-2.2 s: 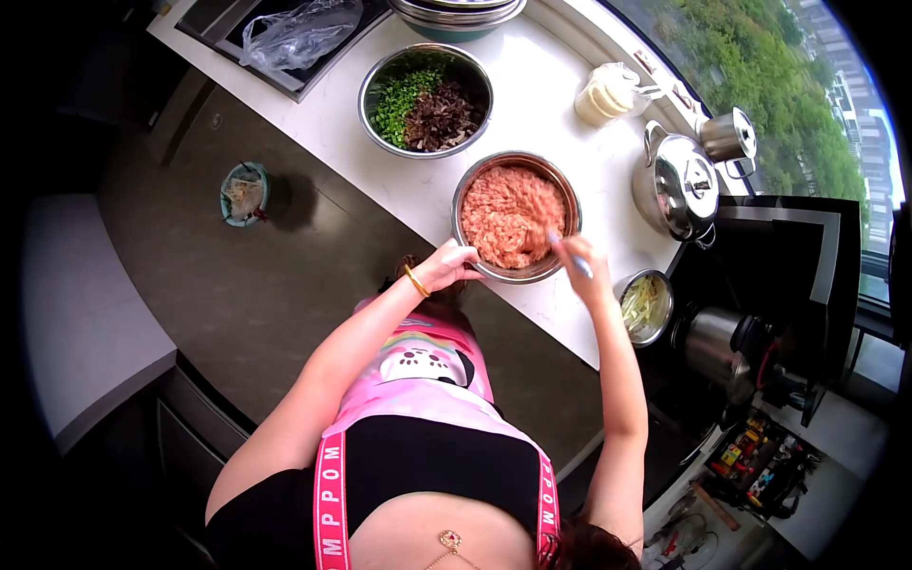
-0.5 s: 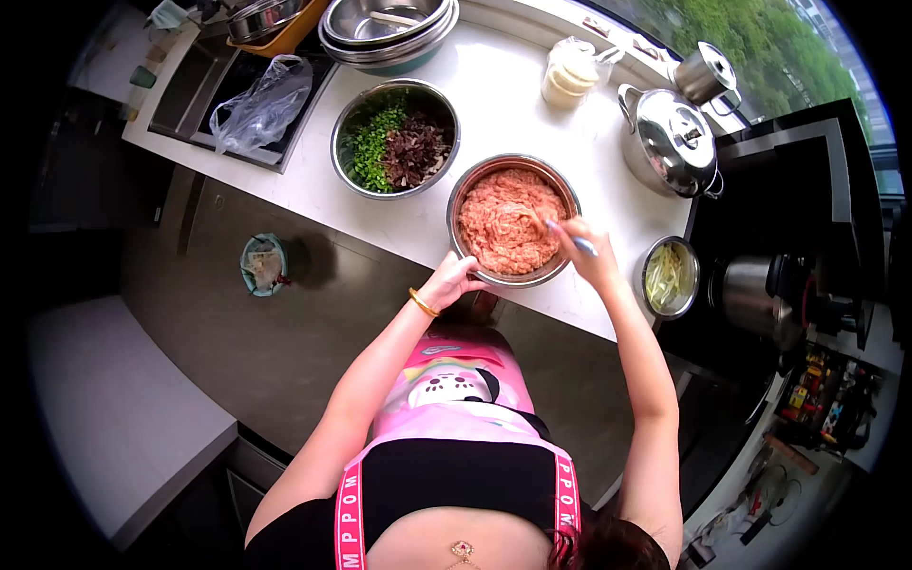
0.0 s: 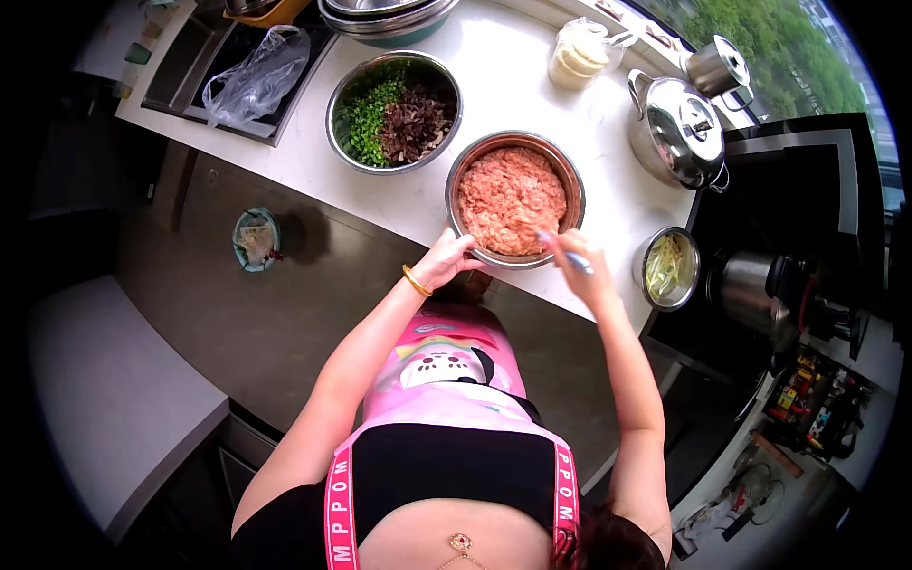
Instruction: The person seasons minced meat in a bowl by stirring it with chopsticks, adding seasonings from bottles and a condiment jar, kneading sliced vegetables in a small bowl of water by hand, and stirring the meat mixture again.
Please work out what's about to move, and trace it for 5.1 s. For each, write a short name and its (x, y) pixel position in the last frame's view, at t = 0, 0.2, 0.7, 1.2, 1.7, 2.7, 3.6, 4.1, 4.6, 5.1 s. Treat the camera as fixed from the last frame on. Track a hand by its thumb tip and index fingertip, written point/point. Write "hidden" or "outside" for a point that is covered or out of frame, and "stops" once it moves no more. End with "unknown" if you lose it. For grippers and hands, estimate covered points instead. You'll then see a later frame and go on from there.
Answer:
pair of light blue chopsticks: (564, 251) (519, 210) (512, 205) (569, 213) (565, 222) (544, 243) (561, 237) (547, 226) (526, 222) (564, 191)
left hand: (477, 239)/(485, 222) (476, 241)/(484, 225) (475, 244)/(482, 223) (477, 239)/(481, 221) (476, 240)/(482, 223) (476, 234)/(483, 225) (475, 237)/(466, 208) (475, 235)/(457, 203) stops
right hand: (548, 242)/(551, 244) (505, 203)/(506, 206) (500, 199)/(503, 200) (572, 208)/(568, 210) (562, 217)/(564, 217) (540, 232)/(541, 237) (562, 224)/(564, 234) (557, 214)/(552, 223) (539, 218)/(540, 218) (566, 179)/(563, 184)

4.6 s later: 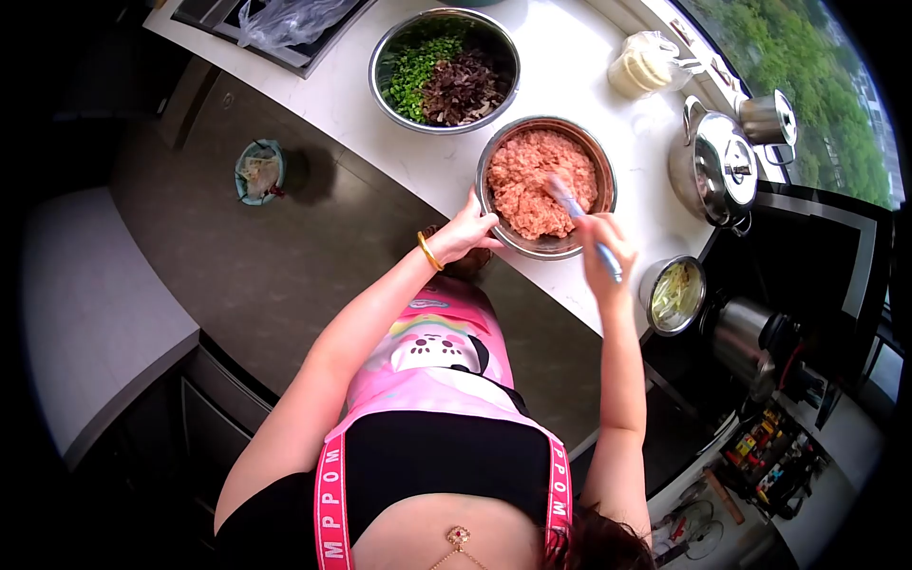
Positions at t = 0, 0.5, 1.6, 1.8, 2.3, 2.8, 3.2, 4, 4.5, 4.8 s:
pair of light blue chopsticks: (584, 224) (630, 204) (627, 230) (618, 242) (594, 254) hidden hidden hidden hidden hidden
left hand: (502, 216)/(489, 179) (502, 219)/(492, 180) (503, 217)/(495, 179) (503, 218)/(490, 183) (241, 288)/(252, 273) (130, 320)/(133, 311) (132, 338)/(135, 337) (55, 190)/(57, 186) (61, 149)/(63, 146) unknown
right hand: (581, 219)/(581, 218) (618, 187)/(612, 191) (618, 212)/(607, 215) (617, 225)/(606, 221) (458, 250)/(456, 261) (179, 177)/(185, 185) (86, 257)/(87, 255) (75, 132)/(76, 132) (83, 103)/(82, 104) (79, 122)/(80, 119)

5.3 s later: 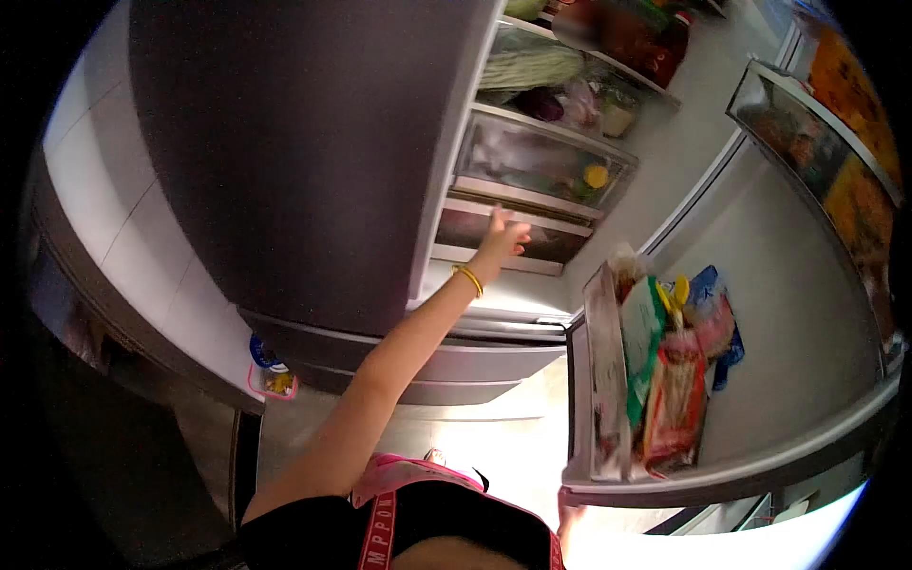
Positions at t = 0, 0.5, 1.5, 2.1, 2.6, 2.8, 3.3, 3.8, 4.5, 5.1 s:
teal sauce bottle with yellow cap: hidden (590, 192) (594, 203) (723, 213) (709, 504) (722, 531) (740, 524) (781, 462) (792, 372) (784, 297)
dark gray refrigerator door: (755, 285) (749, 323) (749, 323) (749, 323) (749, 323) (749, 323) (749, 323) hidden hidden hidden
clear plastic refrigerator drawer: (542, 165) (544, 172) (535, 222) (547, 210) (714, 315) hidden hidden hidden hidden hidden
left hand: (523, 227)/(498, 203) (521, 207)/(506, 202) (529, 304)/(514, 275) (530, 261)/(513, 249) (669, 521)/(706, 483) (694, 560)/(709, 542) (769, 503)/(775, 493) (800, 446)/(799, 442) (793, 342)/(790, 351) (762, 309)/(761, 311)
right hand: (594, 484)/(587, 471) (604, 446)/(595, 441) (602, 235)/(620, 219) (754, 256)/(777, 215) (732, 519)/(768, 475) (743, 542)/(770, 515) (747, 532)/(736, 515) (778, 472)/(768, 461) (794, 374)/(791, 372) (785, 298)/(786, 295)

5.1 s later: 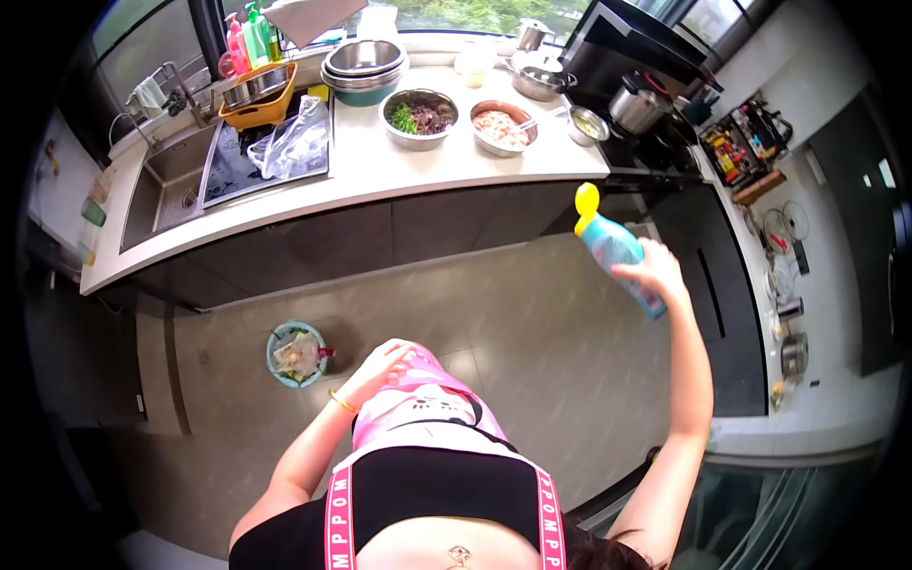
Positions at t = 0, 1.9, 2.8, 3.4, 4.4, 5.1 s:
teal sauce bottle with yellow cap: (621, 262) (555, 91) (568, 103) (462, 167) (150, 543) hidden
right hand: (613, 275)/(634, 257) (567, 101)/(567, 89) (573, 102)/(559, 111) (497, 158)/(467, 173) (141, 537)/(159, 546) unknown

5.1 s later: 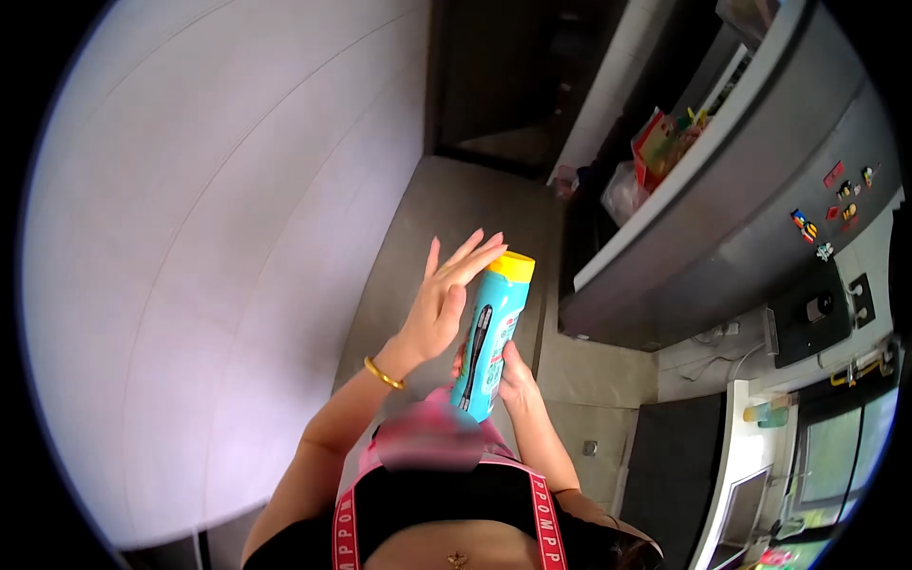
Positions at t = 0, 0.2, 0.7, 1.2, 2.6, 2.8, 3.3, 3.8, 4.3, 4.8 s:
teal sauce bottle with yellow cap: (490, 336) (499, 228) (601, 140) (713, 116) (748, 143) (748, 143) hidden hidden hidden hidden
dark gray refrigerator door: (691, 164) (691, 164) (691, 164) (691, 164) (691, 164) (691, 164) (773, 402) (677, 169) hidden hidden
clear plastic refrigerator drawer: hidden hidden (755, 182) (755, 182) (733, 162) (746, 168) (757, 169) hidden hidden hidden
left hand: (466, 289)/(502, 251) (493, 159)/(521, 151) (584, 76)/(601, 95) (706, 155)/(712, 166) (709, 172)/(715, 170) (724, 177)/(730, 180) (567, 231)/(565, 238) (438, 349)/(435, 361) (482, 545)/(478, 541) outside
right hand: (516, 344)/(467, 335) (522, 239)/(477, 232) (598, 132)/(597, 139) (705, 122)/(722, 131) (760, 153)/(764, 160) (742, 106)/(745, 111) (654, 420)/(654, 437) (594, 233)/(618, 246) (341, 563)/(345, 560) outside

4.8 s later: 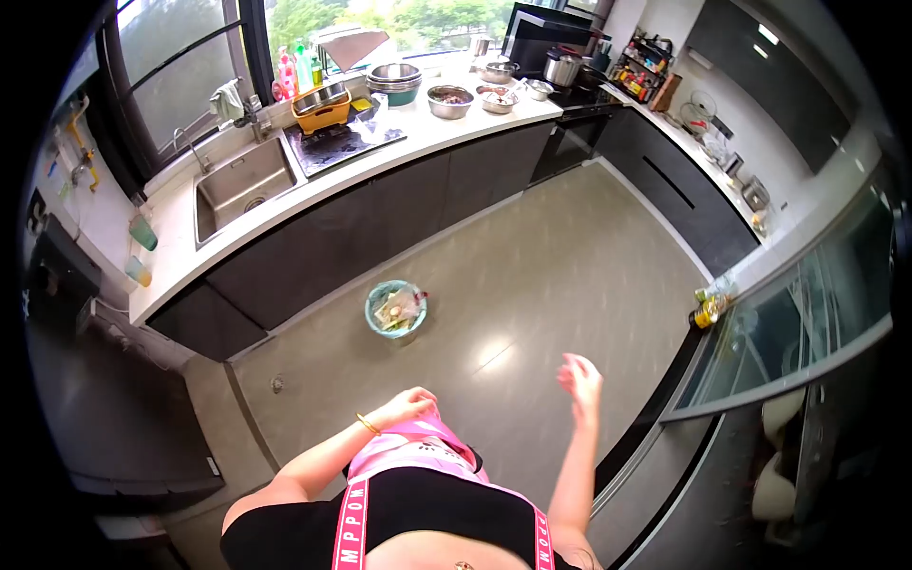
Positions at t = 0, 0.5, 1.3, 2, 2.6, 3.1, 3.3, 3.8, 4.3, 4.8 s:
left hand: (432, 404)/(435, 402) (524, 215)/(523, 220) (510, 121)/(506, 124) (496, 107)/(493, 109) stops
right hand: (569, 364)/(565, 361) (589, 230)/(584, 233) (521, 89)/(522, 94) (512, 88)/(511, 88) (498, 87)/(497, 88) (497, 86)/(496, 85) (513, 91)/(512, 92) (509, 93)/(507, 93) (499, 88)/(498, 88) (499, 86)/(498, 87)

